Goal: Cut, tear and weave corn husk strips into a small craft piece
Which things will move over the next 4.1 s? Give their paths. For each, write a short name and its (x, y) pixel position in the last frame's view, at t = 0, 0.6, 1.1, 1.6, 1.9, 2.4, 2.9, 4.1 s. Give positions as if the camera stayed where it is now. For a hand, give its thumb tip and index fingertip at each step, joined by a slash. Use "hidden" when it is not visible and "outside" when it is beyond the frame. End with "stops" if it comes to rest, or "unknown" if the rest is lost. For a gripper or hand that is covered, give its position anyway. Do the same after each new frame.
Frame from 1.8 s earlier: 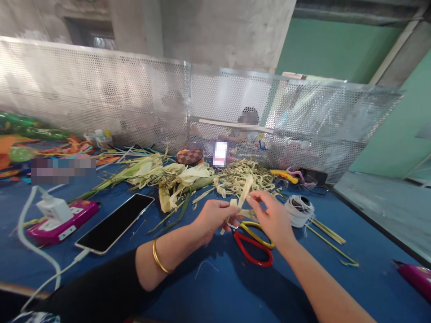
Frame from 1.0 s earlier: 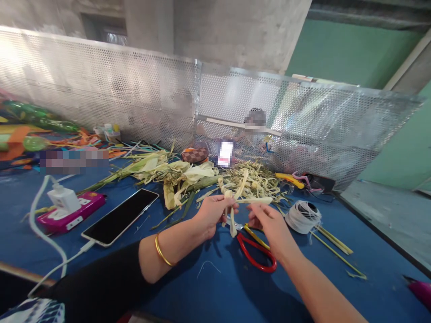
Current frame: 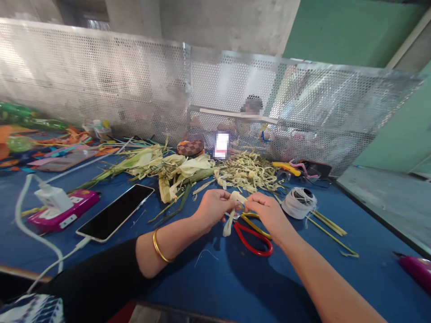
woven corn husk strips: (236, 202) (238, 203) (248, 220) (247, 222) (239, 206) (235, 201) (233, 198) (232, 195)
left hand: (239, 203)/(238, 205) (242, 208)/(242, 214) (250, 229)/(249, 236) (254, 232)/(239, 240) (249, 213)/(241, 220) (243, 204)/(236, 212) (245, 199)/(233, 205) (235, 191)/(234, 198)
right hand: (245, 203)/(248, 213) (241, 203)/(241, 201) (244, 196)/(250, 208) (252, 188)/(251, 197) (248, 194)/(247, 200) (244, 201)/(241, 200) (229, 211)/(227, 212) (240, 200)/(241, 207)

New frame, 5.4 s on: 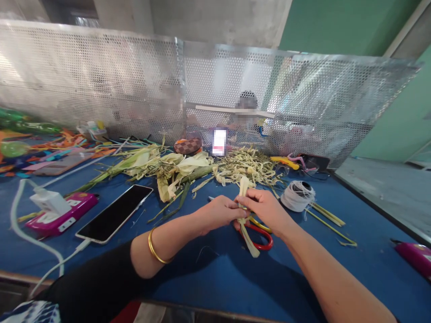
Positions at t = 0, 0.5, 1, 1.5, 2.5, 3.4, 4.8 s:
woven corn husk strips: (242, 205) (236, 202) (231, 192) (231, 191) (232, 192) (238, 210) (230, 189)
left hand: (255, 212)/(249, 225) (243, 194)/(244, 208) (238, 188)/(236, 196) (240, 191)/(235, 196) (241, 192)/(231, 201) (250, 211)/(247, 221) (238, 189)/(236, 189)
right hand: (237, 197)/(243, 208) (253, 186)/(250, 186) (227, 214)/(224, 216) (222, 216)/(224, 220) (239, 200)/(246, 216) (256, 183)/(258, 175) (227, 205)/(230, 217)

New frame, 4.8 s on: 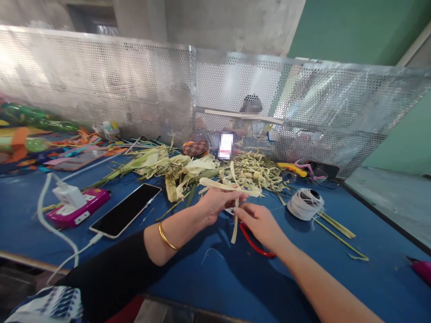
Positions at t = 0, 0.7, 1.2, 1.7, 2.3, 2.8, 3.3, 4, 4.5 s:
woven corn husk strips: (238, 193) (237, 194) (246, 209) (240, 197) (248, 196) (243, 196) (245, 195) (244, 198) (238, 195)
left hand: (246, 193)/(243, 193) (246, 189)/(242, 193) (256, 210)/(251, 220) (244, 192)/(248, 201) (237, 183)/(236, 192) (244, 196)/(247, 194) (247, 193)/(247, 198) (246, 196)/(251, 199) (243, 195)/(244, 199)
right hand: (234, 208)/(237, 220) (236, 209)/(240, 226) (248, 197)/(248, 205) (244, 202)/(243, 201) (256, 196)/(251, 199) (262, 191)/(262, 186) (250, 199)/(246, 202) (243, 203)/(238, 203) (253, 191)/(248, 207)

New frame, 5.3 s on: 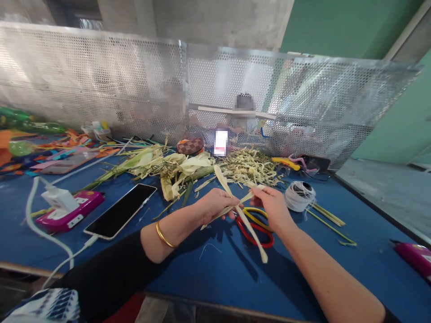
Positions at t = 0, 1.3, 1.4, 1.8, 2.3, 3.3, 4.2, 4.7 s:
woven corn husk strips: (237, 204) (236, 202) (236, 200) (236, 197) (240, 202) (234, 195) (242, 198) (234, 193)
left hand: (242, 203)/(244, 211) (242, 198)/(240, 202) (245, 199)/(239, 202) (243, 203)/(243, 201) (248, 203)/(246, 202) (242, 196)/(236, 196) (247, 199)/(245, 207) (242, 194)/(238, 198)
right hand: (253, 185)/(252, 192) (243, 202)/(243, 210) (242, 201)/(242, 209) (235, 203)/(232, 208) (240, 193)/(241, 201) (232, 206)/(228, 210) (247, 194)/(248, 201) (242, 196)/(244, 197)

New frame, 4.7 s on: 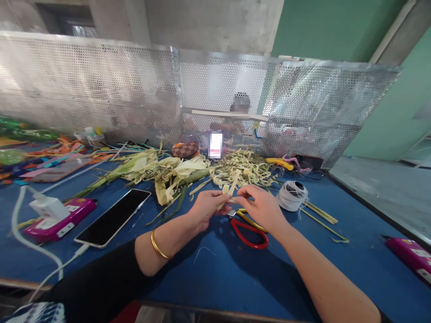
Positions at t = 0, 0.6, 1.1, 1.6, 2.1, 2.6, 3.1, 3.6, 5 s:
woven corn husk strips: (228, 195) (228, 196) (224, 192) (222, 191) (230, 196) (232, 199) (233, 203) (234, 202) (240, 216)
left hand: (235, 196)/(232, 201) (234, 196)/(231, 199) (228, 190)/(225, 193) (227, 189)/(224, 193) (233, 198)/(227, 194) (235, 207)/(231, 204) (233, 211)/(231, 206) (238, 210)/(231, 202) (242, 224)/(240, 210)
right hand: (236, 198)/(238, 198) (240, 203)/(243, 205) (244, 192)/(249, 202) (226, 203)/(228, 217) (239, 192)/(235, 196) (235, 197)/(237, 201) (234, 205)/(235, 208) (233, 201)/(233, 201) (235, 206)/(240, 212)

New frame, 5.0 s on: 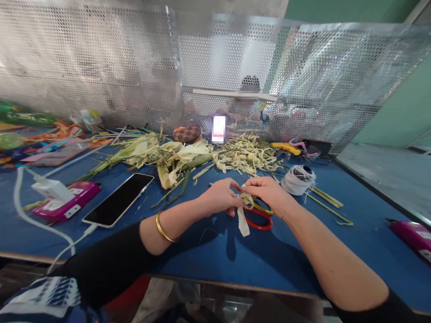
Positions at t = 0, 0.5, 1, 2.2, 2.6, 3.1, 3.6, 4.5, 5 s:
woven corn husk strips: (244, 199) (249, 198) (248, 202) (231, 181) (227, 183) (231, 181) (228, 178) (229, 181) (239, 190)
left hand: (246, 207)/(244, 193) (259, 210)/(252, 215) (257, 211)/(255, 217) (241, 186)/(232, 190) (233, 178)/(232, 180) (237, 183)/(237, 180) (236, 177)/(235, 177) (238, 172)/(238, 182) (247, 193)/(243, 196)
right hand: (240, 189)/(245, 195) (246, 177)/(248, 185) (243, 177)/(244, 185) (228, 198)/(227, 199) (224, 208)/(218, 210) (225, 210)/(218, 216) (239, 184)/(241, 177) (245, 173)/(244, 184) (249, 173)/(249, 179)

